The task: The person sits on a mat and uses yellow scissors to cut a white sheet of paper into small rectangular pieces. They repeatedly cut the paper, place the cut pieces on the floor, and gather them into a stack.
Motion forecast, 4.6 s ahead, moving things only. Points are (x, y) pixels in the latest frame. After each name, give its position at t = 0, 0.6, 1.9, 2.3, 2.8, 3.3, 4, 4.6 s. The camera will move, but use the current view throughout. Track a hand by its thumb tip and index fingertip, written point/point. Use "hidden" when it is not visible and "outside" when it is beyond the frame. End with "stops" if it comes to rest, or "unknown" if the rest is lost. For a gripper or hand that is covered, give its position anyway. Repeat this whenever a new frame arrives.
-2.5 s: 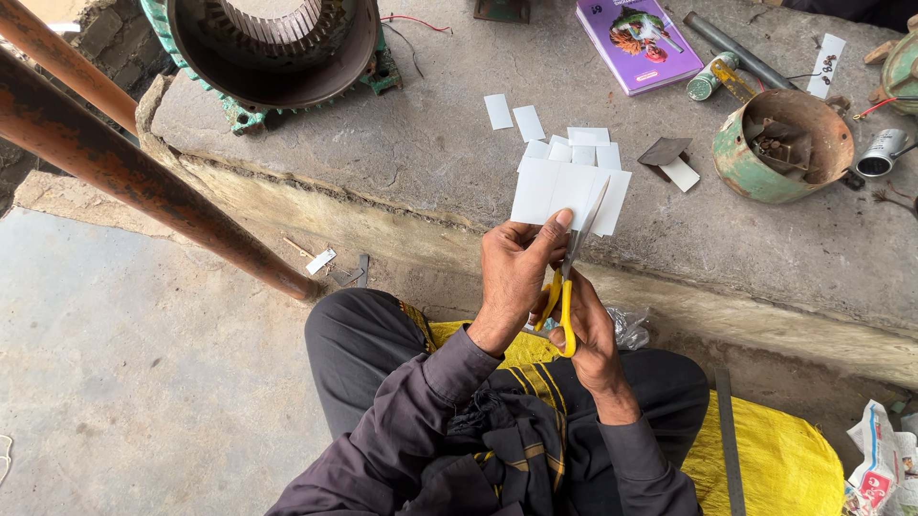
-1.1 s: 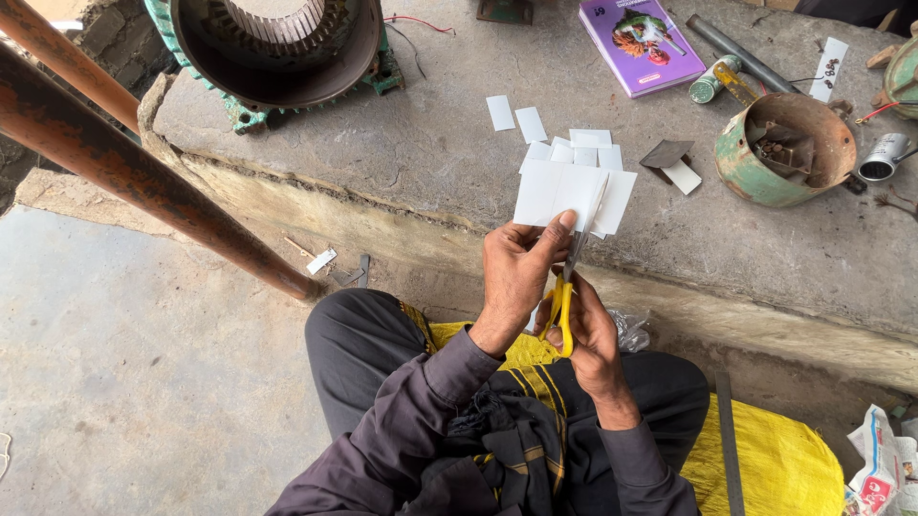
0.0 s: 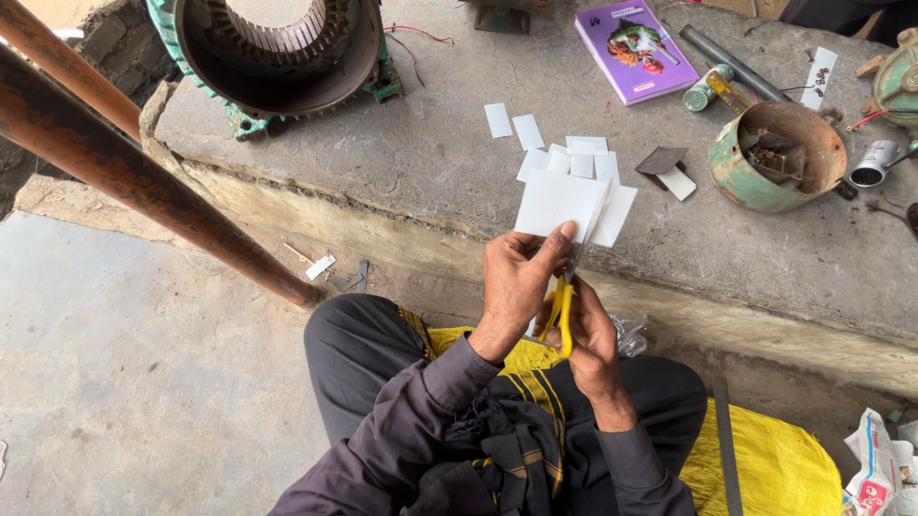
yellow-handled scissors: (568, 277) (576, 272) (575, 270) (632, 253) (637, 255) (555, 308) (564, 292) (568, 291)
white paper sheet: (559, 205) (565, 211) (564, 216) (570, 257) (574, 258) (573, 220) (586, 225) (587, 226)
small white paper rectangle: (617, 215) (620, 224) (611, 232) (557, 294) (500, 359) stops
left hand: (566, 232)/(567, 239) (574, 242)/(574, 242) (572, 243)/(571, 244) (574, 282)/(574, 277) (545, 273)/(543, 269) (544, 241)/(544, 239) (555, 244)/(556, 246) (557, 245)/(557, 246)
right hand: (552, 334)/(560, 270) (559, 328)/(581, 269) (558, 321)/(576, 271) (590, 290)/(638, 246) (599, 294)/(637, 251) (543, 374)/(533, 302) (553, 354)/(542, 284) (562, 356)/(547, 283)

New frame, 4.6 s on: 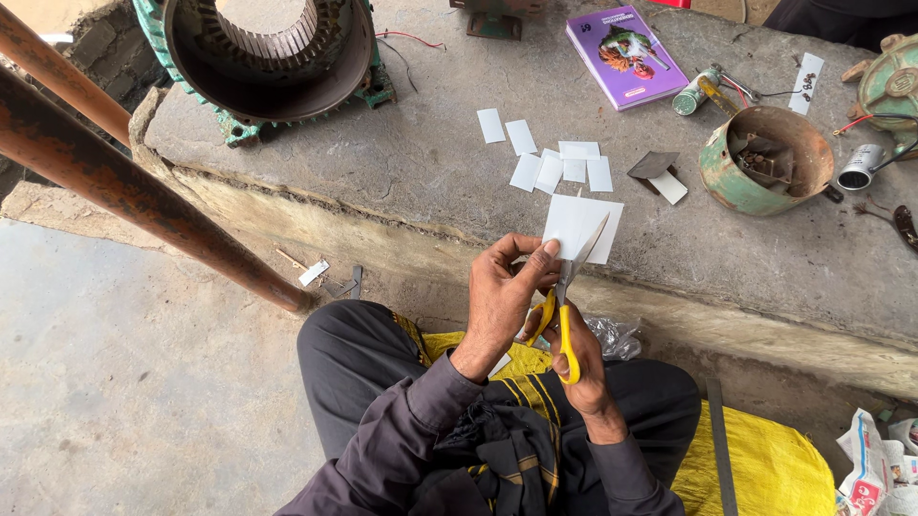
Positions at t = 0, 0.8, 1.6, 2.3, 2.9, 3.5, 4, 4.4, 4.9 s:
left hand: (551, 249)/(552, 250) (555, 255)/(553, 253) (557, 256)/(555, 252) (563, 260)/(560, 256) (569, 259)/(563, 259) (553, 244)/(552, 248) stops
right hand: (557, 358)/(542, 286) (553, 363)/(532, 298) (552, 360)/(533, 296) (555, 364)/(534, 304) (556, 361)/(535, 300) (564, 361)/(545, 289) stops

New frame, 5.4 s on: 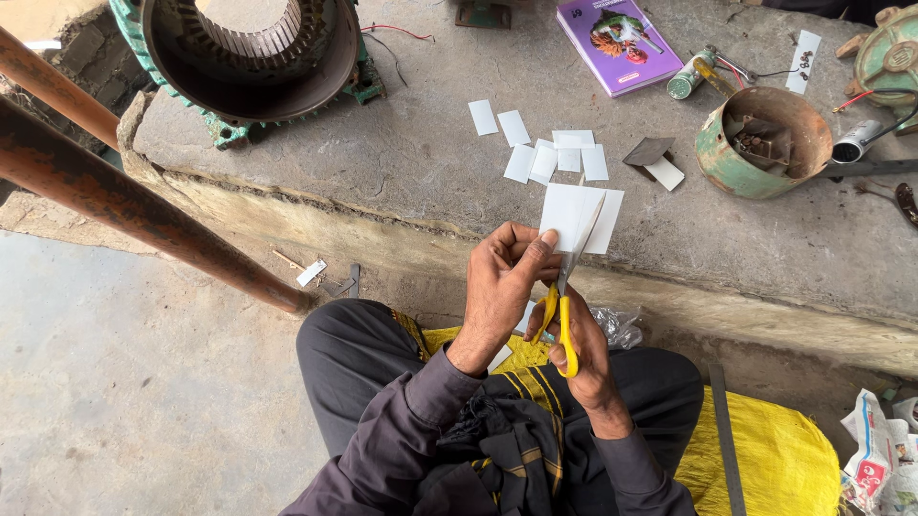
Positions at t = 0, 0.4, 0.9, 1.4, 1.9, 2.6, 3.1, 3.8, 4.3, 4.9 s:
right hand: (555, 347)/(543, 280) (548, 347)/(543, 281) (547, 352)/(544, 281) (547, 352)/(545, 284) (547, 349)/(543, 286) (547, 350)/(541, 286) (549, 345)/(548, 280) (551, 343)/(551, 278) (555, 345)/(554, 280) (559, 341)/(561, 276)

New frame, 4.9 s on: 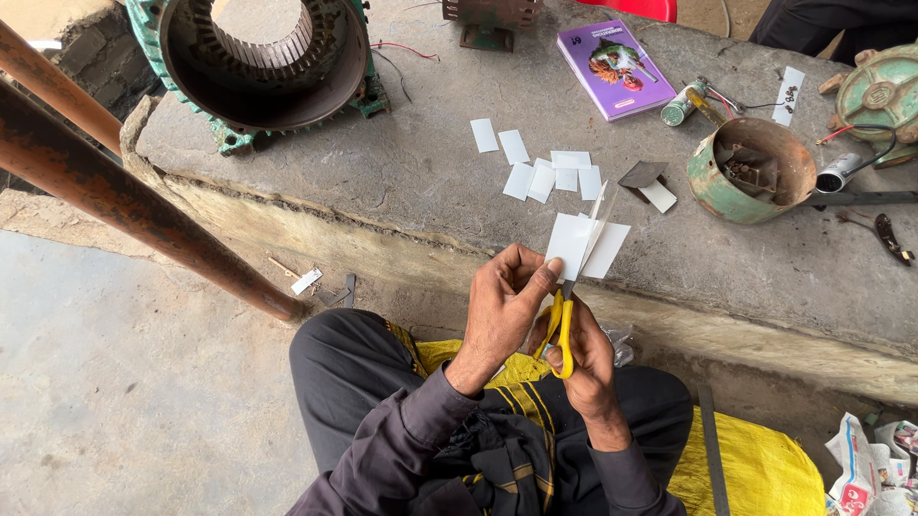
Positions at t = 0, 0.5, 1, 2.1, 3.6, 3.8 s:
yellow-handled scissors: (567, 292) (569, 296) (568, 299) (504, 367) (790, 310) (780, 301)
white paper sheet: (569, 245) (571, 251) (571, 254) (507, 310) (468, 317) (480, 320)
left hand: (554, 267)/(547, 274) (557, 273)/(549, 281) (554, 276)/(549, 281) (502, 321)/(507, 302) (482, 317)/(468, 317) (484, 334)/(477, 312)
right hand: (553, 353)/(556, 289) (554, 352)/(562, 292) (552, 355)/(554, 292) (510, 417)/(494, 367) (748, 326)/(750, 309) (734, 314)/(733, 297)

